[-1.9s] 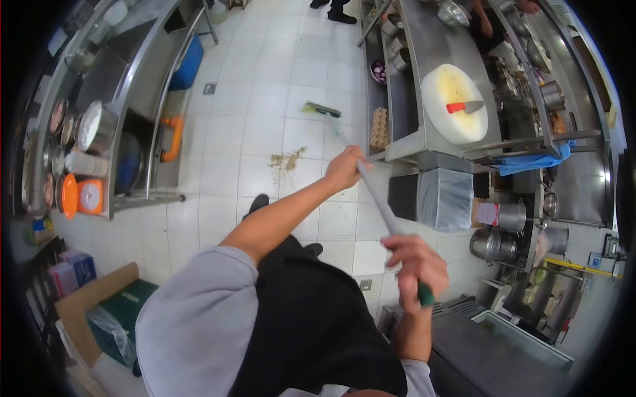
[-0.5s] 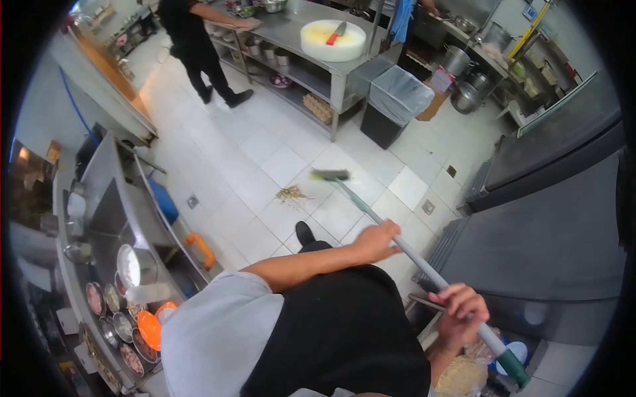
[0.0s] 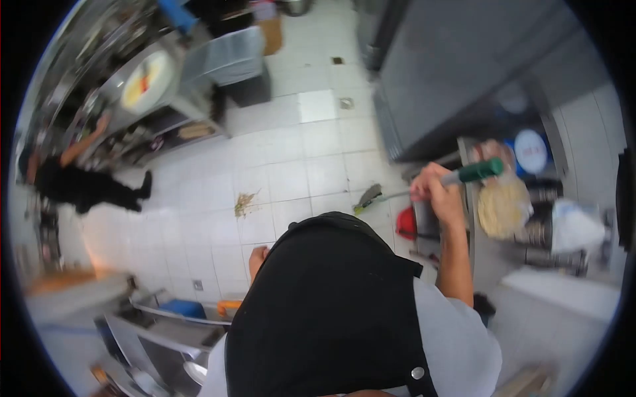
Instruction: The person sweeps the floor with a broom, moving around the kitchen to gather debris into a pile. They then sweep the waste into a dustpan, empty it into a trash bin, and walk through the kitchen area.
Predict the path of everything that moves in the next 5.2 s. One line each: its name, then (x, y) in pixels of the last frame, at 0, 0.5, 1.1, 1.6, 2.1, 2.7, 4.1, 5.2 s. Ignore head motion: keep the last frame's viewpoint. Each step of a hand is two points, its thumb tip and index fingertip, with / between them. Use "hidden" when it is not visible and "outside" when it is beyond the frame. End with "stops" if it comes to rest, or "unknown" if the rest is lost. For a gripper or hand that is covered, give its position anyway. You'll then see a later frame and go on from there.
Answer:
green broom with gray handle: (410, 192) (423, 242) (476, 317) (467, 328) (461, 309) (345, 209) (184, 209) (208, 219)
red dustpan with black handle: (406, 223) (406, 223) (406, 223) (410, 223) (404, 222) (275, 230) (247, 230) (251, 230)
left hand: (267, 250)/(265, 249) (265, 202)/(260, 204) (404, 244)/(405, 231) (434, 245)/(434, 227) (420, 238)/(416, 233) (258, 257)/(256, 258) (225, 237)/(224, 237) (230, 242)/(228, 242)
right hand: (427, 170)/(425, 189) (448, 241)/(434, 251) (492, 319)/(479, 327) (475, 330)/(469, 330) (470, 305)/(463, 307) (357, 200)/(359, 210) (187, 212)/(192, 207) (205, 210)/(216, 214)

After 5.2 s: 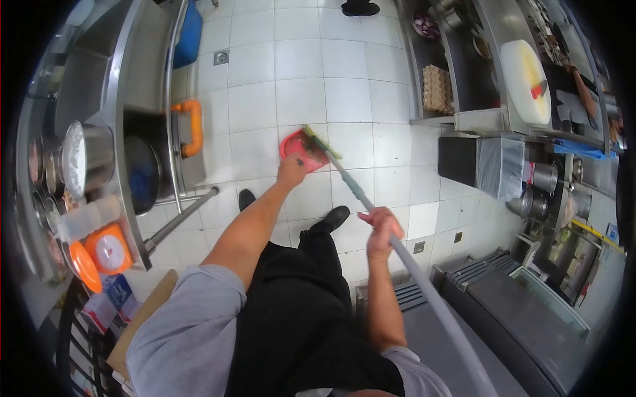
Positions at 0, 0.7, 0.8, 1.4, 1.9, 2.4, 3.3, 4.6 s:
green broom with gray handle: (370, 207) (358, 230) (376, 208) (376, 215) (400, 196) (379, 168) (363, 240) (351, 275)
red dustpan with black handle: (302, 152) (288, 163) (289, 166) (292, 169) (298, 168) (288, 179) (247, 194) (248, 216)
left hand: (303, 167)/(300, 160) (285, 186)/(286, 179) (282, 189)/(282, 182) (291, 194)/(288, 187) (291, 197)/(289, 190) (282, 208)/(277, 202) (238, 217)/(241, 211) (243, 250)/(238, 243)
right hand: (388, 216)/(376, 227) (391, 244)/(373, 253) (411, 218)/(394, 229) (404, 220)/(390, 235) (417, 190)/(405, 201) (403, 158)/(392, 178) (388, 246)/(372, 253) (388, 279)/(370, 288)

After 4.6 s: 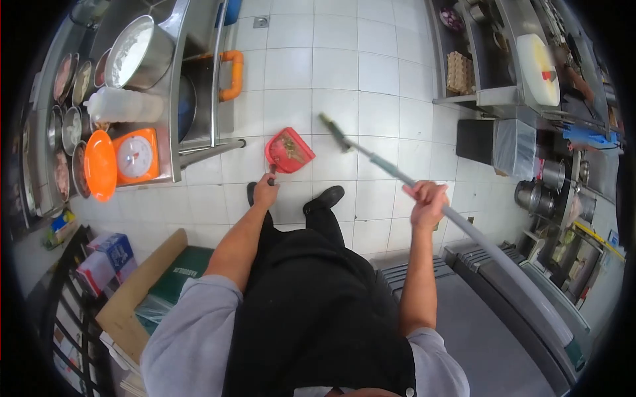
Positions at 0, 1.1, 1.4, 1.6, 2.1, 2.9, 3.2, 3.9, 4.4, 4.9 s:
green broom with gray handle: (409, 183) (435, 302) (452, 306) (458, 312) (486, 307) (538, 276) (569, 275) (580, 254) (568, 281) (574, 274)
red dustpan with black handle: (288, 151) (333, 179) (432, 203) (512, 223) (577, 194) (549, 177) (565, 187) (557, 169) (561, 178) (554, 176)
left hand: (278, 186)/(273, 178) (295, 187)/(295, 181) (404, 189)/(405, 182) (500, 186)/(499, 179) (552, 138)/(547, 141) (524, 170)/(518, 167) (536, 181)/(531, 179) (521, 164)/(512, 155) (531, 178)/(525, 175) (528, 193)/(523, 190)
right hand: (445, 184)/(427, 198) (453, 313)/(441, 308) (464, 315)/(455, 310) (468, 319)/(460, 314) (494, 318)/(487, 312) (543, 283)/(537, 280) (570, 295)/(565, 287) (583, 268)/(576, 263) (568, 311)/(565, 303) (574, 302)/(572, 294)

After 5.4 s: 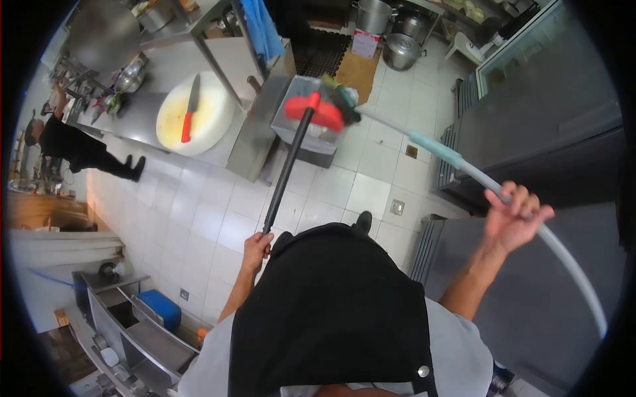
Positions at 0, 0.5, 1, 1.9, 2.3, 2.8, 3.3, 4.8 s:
green broom with gray handle: (481, 178) (466, 294) outside outside outside outside outside hidden
red dustpan with black handle: (314, 111) (411, 163) (384, 325) (413, 354) (411, 363) (409, 372) hidden hidden
left hand: (271, 234)/(269, 243) (282, 243)/(277, 244) (330, 313)/(326, 314) (406, 351)/(405, 352) (419, 352)/(414, 352) (415, 354)/(413, 350) (357, 379)/(358, 377) outside
right hand: (553, 214)/(522, 214) (499, 332)/(475, 322) outside outside outside outside outside (379, 386)/(381, 383)

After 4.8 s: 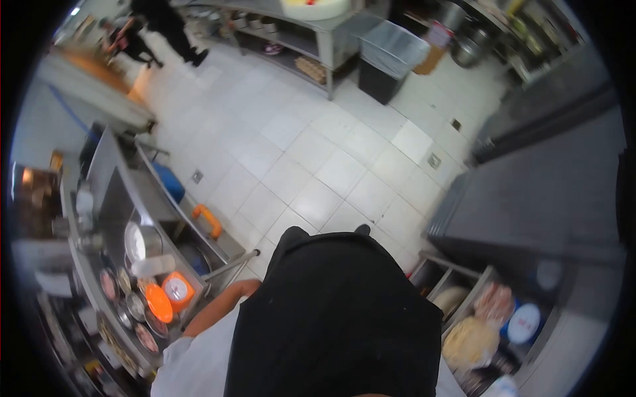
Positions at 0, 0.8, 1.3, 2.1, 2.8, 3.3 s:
left hand: (263, 295)/(265, 294) (218, 226)/(221, 222) (211, 106)/(211, 100) (193, 173)/(196, 178) (143, 112)/(144, 116) (128, 115)/(130, 119)
right hand: (392, 301)/(392, 302) (324, 138)/(329, 141) (310, 124)/(313, 131) (199, 70)/(204, 72) (190, 59)/(193, 60) (149, 70)/(153, 70)

